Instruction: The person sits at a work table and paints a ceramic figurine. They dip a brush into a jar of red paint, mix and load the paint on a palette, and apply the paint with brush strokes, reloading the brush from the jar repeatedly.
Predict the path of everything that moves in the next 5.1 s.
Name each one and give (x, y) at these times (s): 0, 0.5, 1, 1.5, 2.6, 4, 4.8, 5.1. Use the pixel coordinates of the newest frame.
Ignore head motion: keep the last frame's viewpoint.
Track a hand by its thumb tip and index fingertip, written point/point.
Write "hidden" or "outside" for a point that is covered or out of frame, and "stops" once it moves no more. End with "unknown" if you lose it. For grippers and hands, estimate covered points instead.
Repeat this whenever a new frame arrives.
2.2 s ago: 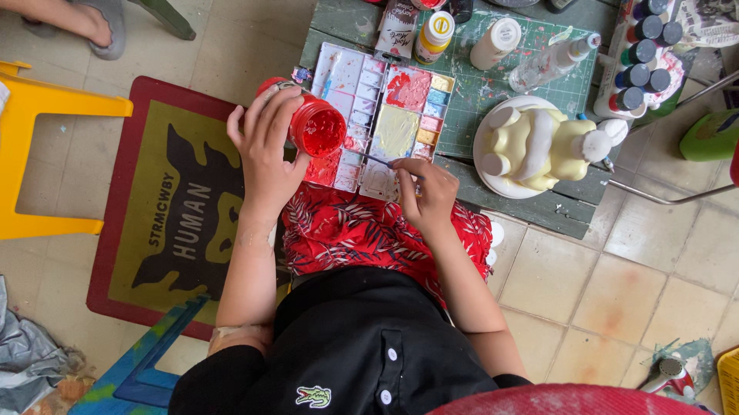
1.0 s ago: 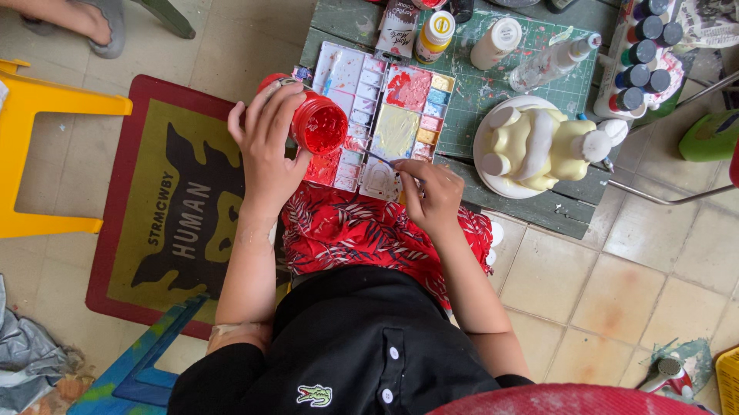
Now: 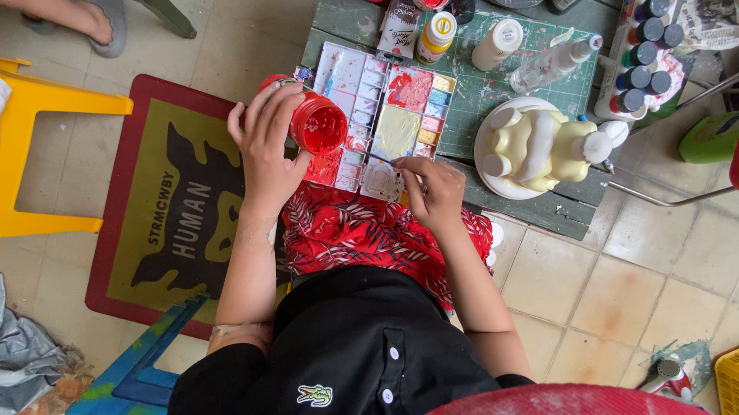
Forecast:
thin light blue paintbrush: (389, 161) (389, 161) (390, 161) (388, 159) (396, 155) (394, 150) (381, 148) (391, 146)
right hand: (409, 165)/(405, 164) (409, 164)/(405, 163) (410, 163)/(406, 162) (407, 160)/(404, 161) (411, 159)/(406, 160) (411, 151)/(407, 153) (394, 150)/(393, 152) (407, 148)/(403, 149)

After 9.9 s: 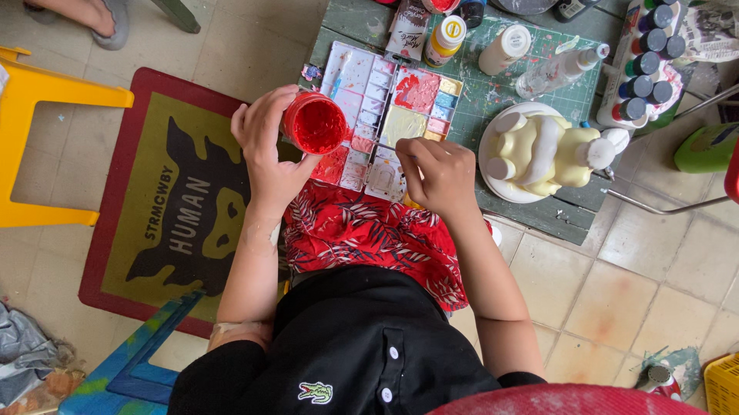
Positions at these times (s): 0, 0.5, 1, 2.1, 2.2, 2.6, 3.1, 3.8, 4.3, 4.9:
thin light blue paintbrush: (393, 148) (394, 137) (393, 147) (393, 144) (390, 146) (395, 149) (391, 156) (489, 163) (506, 189) (450, 198)
left hand: (326, 142)/(294, 98) (326, 142)/(294, 96) (326, 141)/(295, 95) (327, 142)/(295, 97) (327, 143)/(296, 98) (327, 145)/(293, 99) (326, 144)/(296, 98) (314, 143)/(283, 97) (322, 145)/(299, 102) (333, 148)/(321, 110)
right hand: (401, 151)/(403, 152) (403, 130)/(403, 133) (402, 145)/(401, 146) (404, 145)/(403, 145) (405, 147)/(404, 147) (409, 151)/(408, 151) (408, 159)/(405, 159) (522, 175)/(514, 170) (543, 212)/(535, 197) (494, 215)/(487, 209)

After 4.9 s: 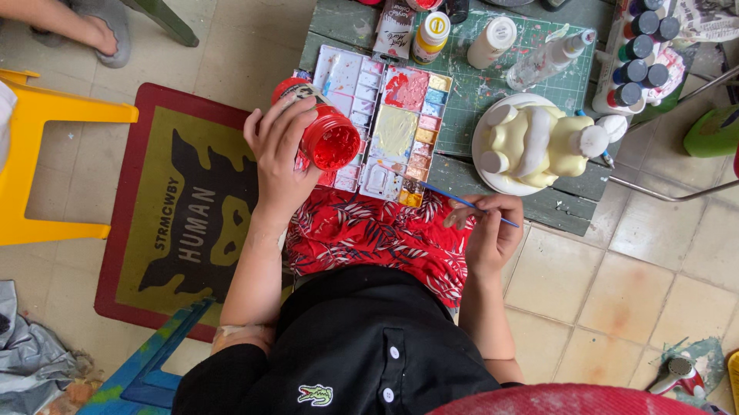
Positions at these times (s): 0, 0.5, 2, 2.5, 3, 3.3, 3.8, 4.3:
open jar of red paint: (318, 127) (324, 129) (295, 121) (294, 121) (300, 125) (308, 127) (298, 126) (297, 133)
thin light blue paintbrush: (448, 195) (410, 194) (385, 176) (398, 169) (426, 168) (439, 173) (432, 168) (454, 115)
left hand: (329, 150)/(313, 113) (327, 151)/(320, 117) (305, 139)/(280, 100) (308, 140)/(280, 101) (311, 144)/(286, 106) (317, 145)/(297, 109) (312, 145)/(288, 109) (334, 159)/(307, 107)
right hand: (493, 209)/(486, 204) (448, 211)/(451, 205) (400, 194)/(401, 188) (416, 187)/(415, 183) (463, 178)/(453, 173) (482, 181)/(473, 178) (462, 177)/(457, 172) (468, 139)/(477, 141)

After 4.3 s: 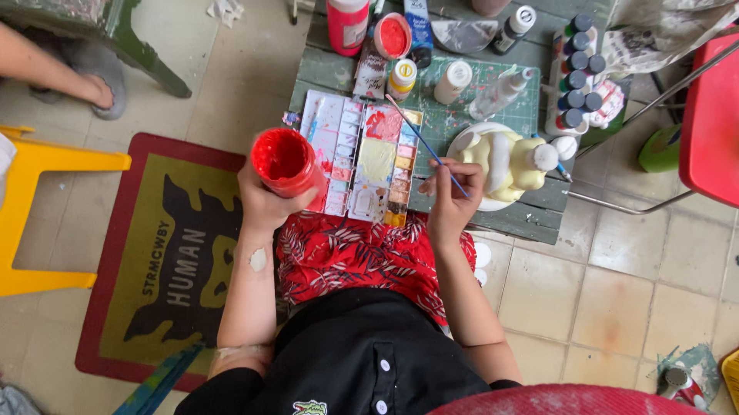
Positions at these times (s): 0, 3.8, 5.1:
open jar of red paint: (286, 167) (301, 155) (322, 179)
thin light blue paintbrush: (427, 145) (234, 119) (276, 157)
left hand: (322, 189)/(296, 144) (327, 167)/(297, 129) (338, 191)/(317, 150)

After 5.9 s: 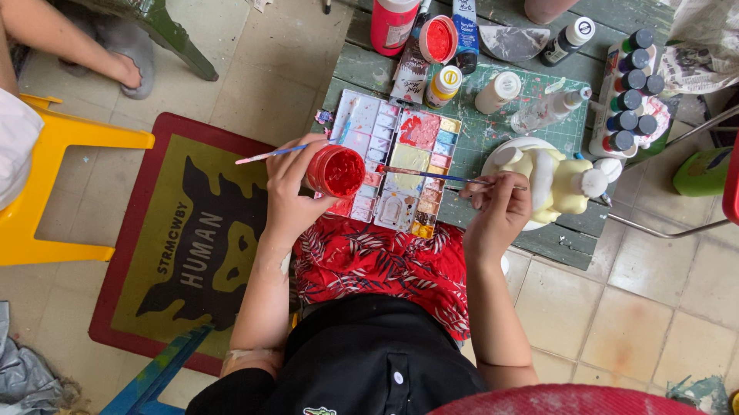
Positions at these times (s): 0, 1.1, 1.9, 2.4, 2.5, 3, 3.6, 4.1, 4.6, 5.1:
thin light blue paintbrush: (289, 150) (275, 148) (277, 148) (277, 148) (276, 148) (277, 148) (287, 159) (291, 166) (283, 156) (272, 152)
dark blue flat paintbrush: (439, 176) (405, 194) (408, 192) (406, 196) (405, 193) (412, 190) (401, 202) (371, 193) (416, 180) (414, 178)
left hand: (343, 187)/(324, 144) (334, 185)/(311, 141) (338, 188)/(315, 142) (339, 190)/(317, 143) (340, 189)/(317, 142) (341, 188)/(318, 142) (349, 191)/(332, 150) (353, 193)/(338, 154) (339, 186)/(324, 147) (330, 183)/(313, 141)
right hand: (508, 177)/(495, 182) (446, 204)/(441, 204) (440, 200)/(435, 199) (436, 205)/(429, 203) (438, 203)/(432, 201) (445, 200)/(438, 196) (441, 216)/(439, 215) (373, 193)/(380, 192) (468, 172)/(455, 178) (460, 175)/(449, 179)

